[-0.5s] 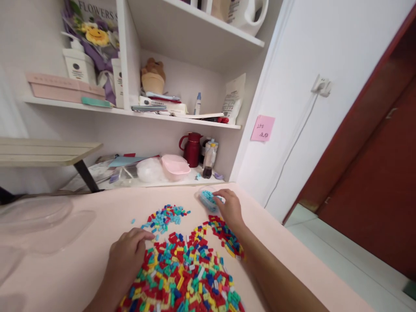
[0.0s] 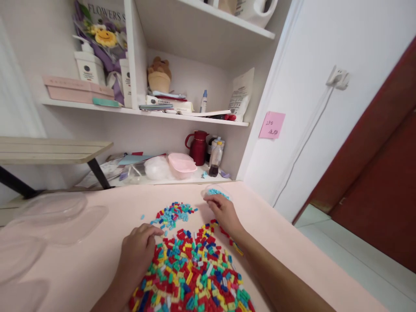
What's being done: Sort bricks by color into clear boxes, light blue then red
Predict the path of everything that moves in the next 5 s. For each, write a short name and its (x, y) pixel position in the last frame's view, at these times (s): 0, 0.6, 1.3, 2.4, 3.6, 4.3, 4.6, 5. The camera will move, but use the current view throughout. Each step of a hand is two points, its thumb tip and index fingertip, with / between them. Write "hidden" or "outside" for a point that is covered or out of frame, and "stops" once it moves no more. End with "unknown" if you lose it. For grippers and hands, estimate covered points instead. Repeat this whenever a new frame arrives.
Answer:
clear box of light blue bricks: (216, 194) (216, 194) (216, 194) (216, 194) (216, 194) (215, 199) (209, 199) (206, 199)
right hand: (210, 202)/(205, 200) (195, 220)/(185, 215) (194, 221)/(187, 221) (196, 223)/(188, 220) (212, 200)/(208, 200) (217, 205)/(218, 194) (220, 208)/(212, 197) (217, 212)/(208, 190)

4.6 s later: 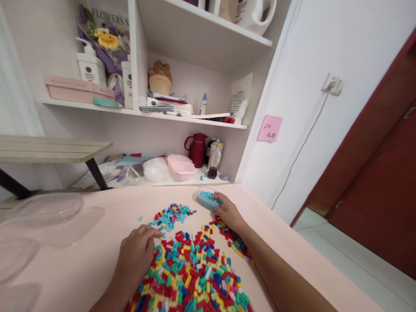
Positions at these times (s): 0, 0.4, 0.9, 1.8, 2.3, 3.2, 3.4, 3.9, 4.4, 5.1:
clear box of light blue bricks: (209, 200) (205, 200) (208, 200) (200, 202) stops
right hand: (219, 210)/(211, 199) (216, 214)/(207, 192) (217, 211)/(214, 192) (208, 210)/(204, 200) (193, 225)/(183, 220) (193, 226)/(184, 224) (193, 226)/(187, 226) (211, 201)/(207, 196) (191, 216)/(185, 217) (172, 229)/(166, 230)

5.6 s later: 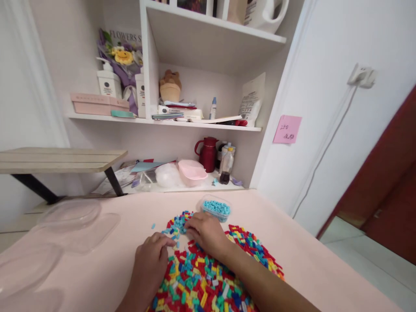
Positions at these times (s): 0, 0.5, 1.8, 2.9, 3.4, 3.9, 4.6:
right hand: (188, 229)/(185, 229) (215, 198)/(208, 196) (219, 196)/(212, 193) (208, 225)/(200, 218) (208, 227)/(200, 227) (206, 229)/(197, 227) (211, 220)/(205, 215)

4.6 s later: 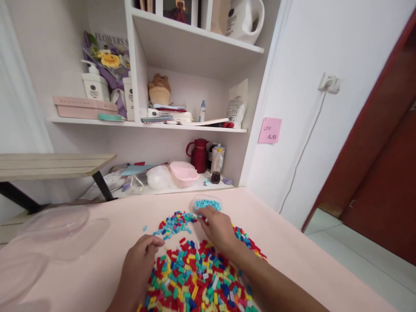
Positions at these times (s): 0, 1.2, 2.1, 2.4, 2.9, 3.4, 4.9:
right hand: (201, 219)/(196, 215) (191, 235)/(188, 230) (203, 213)/(198, 211) (214, 205)/(208, 201) (225, 210)/(214, 211) (218, 210)/(209, 207) (193, 235)/(188, 232)

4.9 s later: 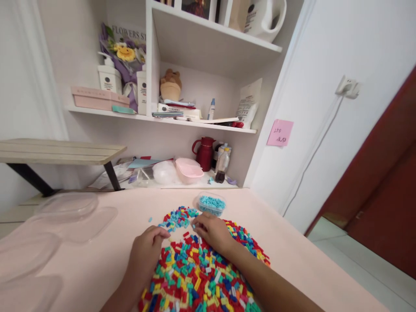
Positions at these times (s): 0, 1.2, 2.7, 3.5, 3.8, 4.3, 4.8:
left hand: (159, 237)/(168, 238) (149, 233)/(157, 221) (142, 229)/(154, 224) (139, 231)/(146, 225) stops
right hand: (197, 230)/(192, 227) (198, 226)/(191, 220) (200, 222)/(191, 217) (196, 229)/(188, 230) (203, 225)/(193, 221) (201, 228)/(194, 226) (208, 212)/(203, 211)

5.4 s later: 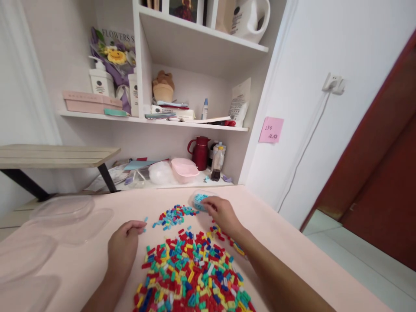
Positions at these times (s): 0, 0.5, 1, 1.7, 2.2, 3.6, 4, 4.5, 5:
right hand: (206, 206)/(200, 205) (195, 226)/(189, 226) (220, 197)/(216, 193) (192, 227)/(179, 223) (194, 224)/(186, 219) (196, 204)/(188, 204) (183, 224)/(178, 221) (207, 195)/(205, 193) (194, 211)/(189, 209)

